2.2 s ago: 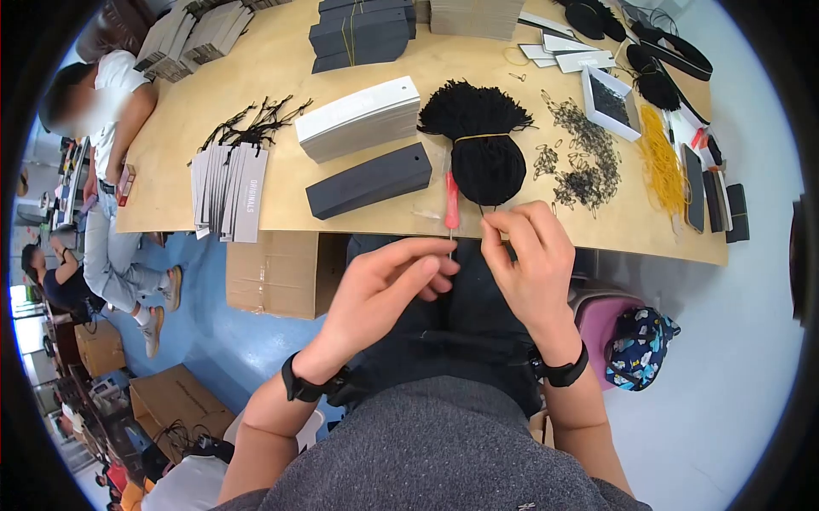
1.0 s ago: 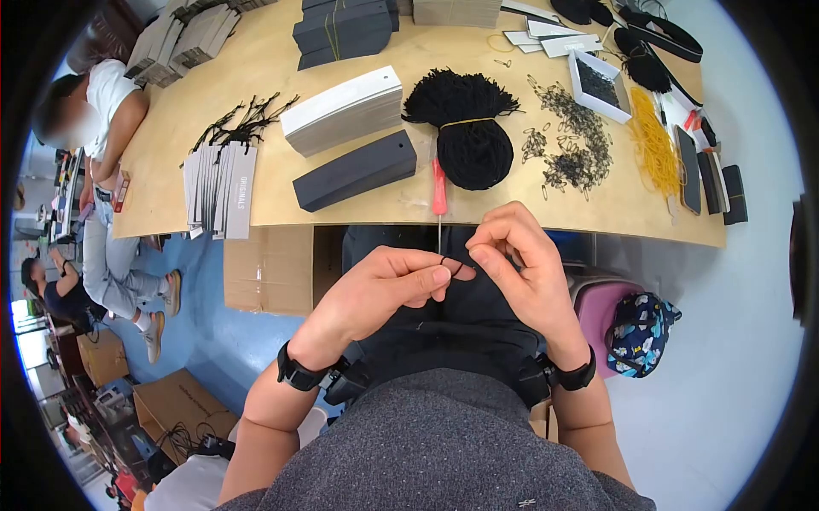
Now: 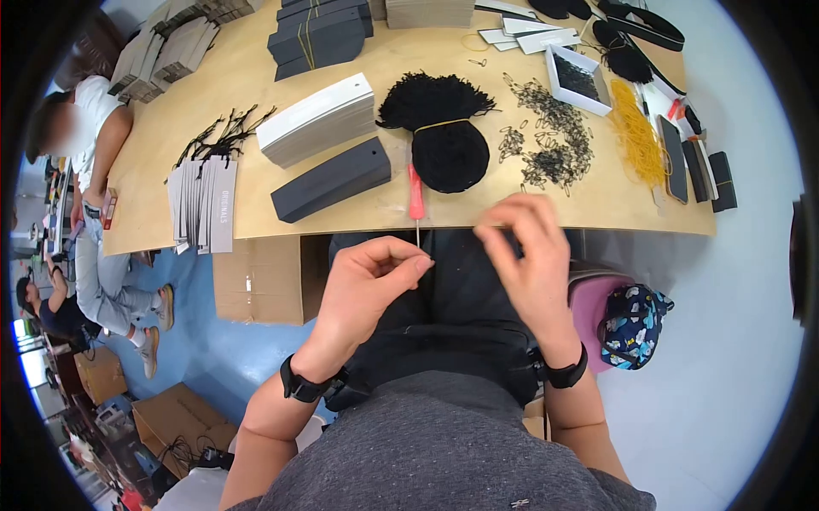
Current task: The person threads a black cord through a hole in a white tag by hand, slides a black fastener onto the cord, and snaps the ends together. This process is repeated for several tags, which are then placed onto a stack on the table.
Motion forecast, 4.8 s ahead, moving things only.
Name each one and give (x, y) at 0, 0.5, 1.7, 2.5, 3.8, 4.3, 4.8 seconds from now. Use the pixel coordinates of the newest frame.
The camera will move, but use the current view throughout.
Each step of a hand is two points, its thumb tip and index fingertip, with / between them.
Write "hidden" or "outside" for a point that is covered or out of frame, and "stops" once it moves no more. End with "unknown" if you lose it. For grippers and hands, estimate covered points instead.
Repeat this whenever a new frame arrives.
black cord: (430, 263) (422, 252) (428, 261) (431, 273) (427, 287) (423, 275) (421, 265)
small black safety pin: hidden hidden (432, 261) (433, 272) (425, 280) hidden hidden
left hand: (424, 262)/(426, 258) (417, 246)/(418, 243) (421, 258)/(426, 255) (417, 276)/(424, 264) (420, 285)/(421, 286) (418, 284)/(418, 279) (414, 260)/(415, 258)
right hand: (486, 230)/(497, 220) (525, 202)/(531, 200) (447, 264)/(447, 246) (437, 283)/(444, 272) (442, 287)/(436, 272) (436, 276)/(443, 272) (435, 275)/(438, 264)

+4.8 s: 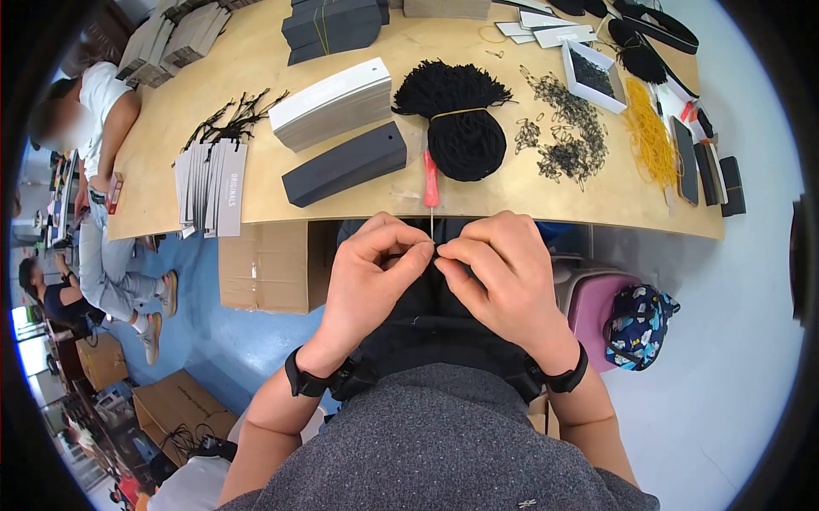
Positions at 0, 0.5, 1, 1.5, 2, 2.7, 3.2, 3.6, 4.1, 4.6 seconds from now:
black cord: (435, 253) (437, 249) (438, 252) (441, 253) (451, 260) (507, 271) (453, 260) (469, 282) (459, 287) (470, 288)
white tag: (329, 91) (329, 91) (329, 91) (329, 91) (329, 91) (329, 91) (329, 91) (341, 67) (367, 145) (405, 254)
left hand: (428, 248)/(429, 246) (427, 250)/(434, 246) (428, 253)/(438, 244) (430, 260)/(440, 246) (430, 258)/(449, 253) (413, 271)/(423, 251) (355, 122)/(357, 77) (341, 80)/(332, 57) (365, 158)/(358, 130) (408, 270)/(411, 233)
right hand: (450, 264)/(454, 252) (447, 260)/(455, 245) (443, 264)/(451, 250) (447, 261)/(457, 251) (457, 266)/(462, 264) (501, 269)/(502, 231) (459, 261)/(461, 262) (474, 282)/(479, 282) (464, 288)/(469, 288) (474, 289)/(480, 289)

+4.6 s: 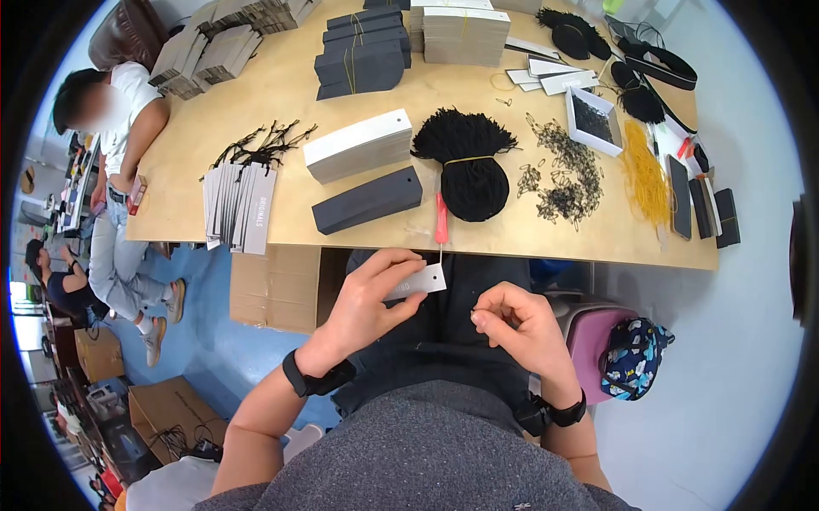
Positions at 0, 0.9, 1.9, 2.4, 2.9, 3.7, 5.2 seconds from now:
black cord: (471, 314) (454, 288) (428, 303) (426, 313) (484, 295) (272, 134) hidden
white tag: (416, 282) (425, 277) (410, 301) (414, 299) (409, 309) (254, 179) hidden
left hand: (418, 296)/(422, 265) (425, 285)/(430, 271) (414, 311)/(422, 296) (418, 309)/(428, 295) (408, 320)/(425, 289) (242, 187)/(251, 145) (440, 265)/(454, 269)
right hand: (475, 316)/(480, 316) (466, 285)/(462, 291) (455, 300)/(457, 324) (427, 332)/(430, 316) (540, 278)/(523, 279) (492, 309)/(474, 292) (463, 300)/(464, 279)

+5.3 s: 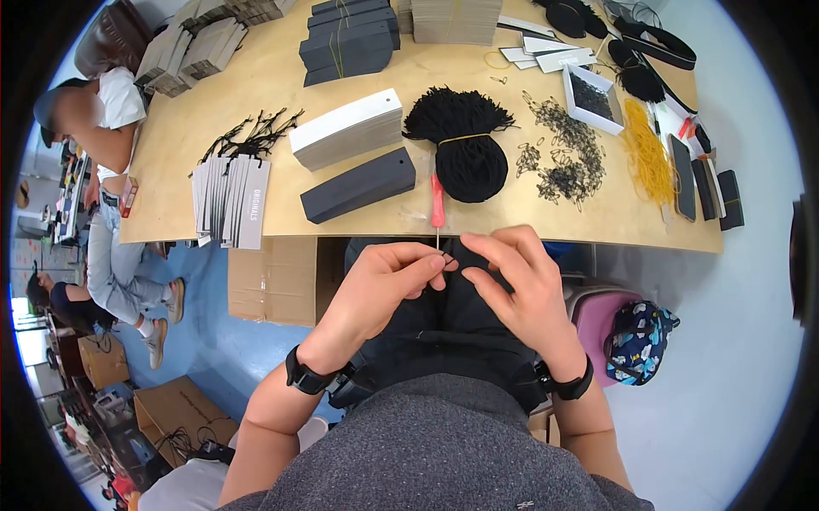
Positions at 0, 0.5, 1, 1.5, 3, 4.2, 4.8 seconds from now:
black cord: (447, 258) (450, 273) (461, 277) (447, 265) (451, 260) (441, 278) (453, 277)
small black safety pin: hidden hidden hidden hidden (466, 257) (465, 251) (456, 275)
left hand: (439, 260)/(451, 261) (443, 275)/(450, 273) (454, 280)/(457, 276) (442, 265)/(443, 261) (444, 263)/(448, 255) (429, 272)/(442, 265) (446, 278)/(446, 268)
right hand: (473, 272)/(469, 241) (471, 276)/(470, 255) (474, 276)/(478, 268) (562, 207)/(566, 206) (477, 249)/(469, 270) (473, 259)/(478, 250) (460, 277)/(472, 267)

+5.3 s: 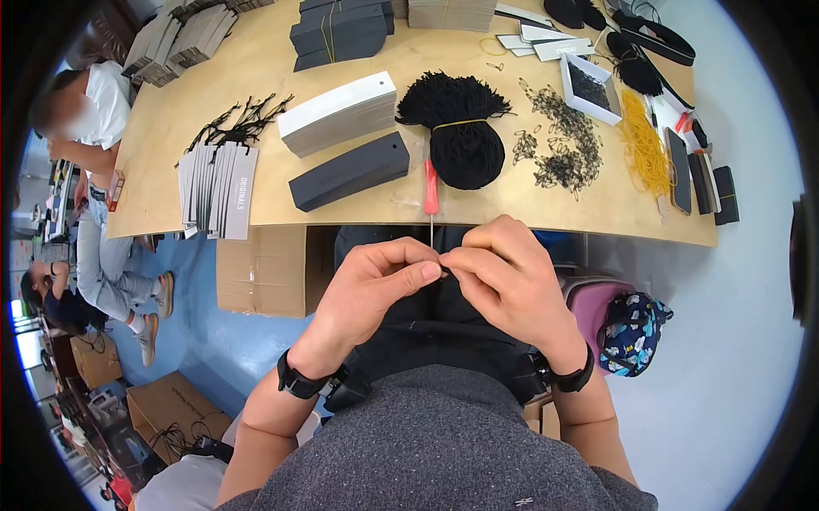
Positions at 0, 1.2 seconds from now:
left hand: (433, 267)/(443, 268) (425, 260)/(425, 255)

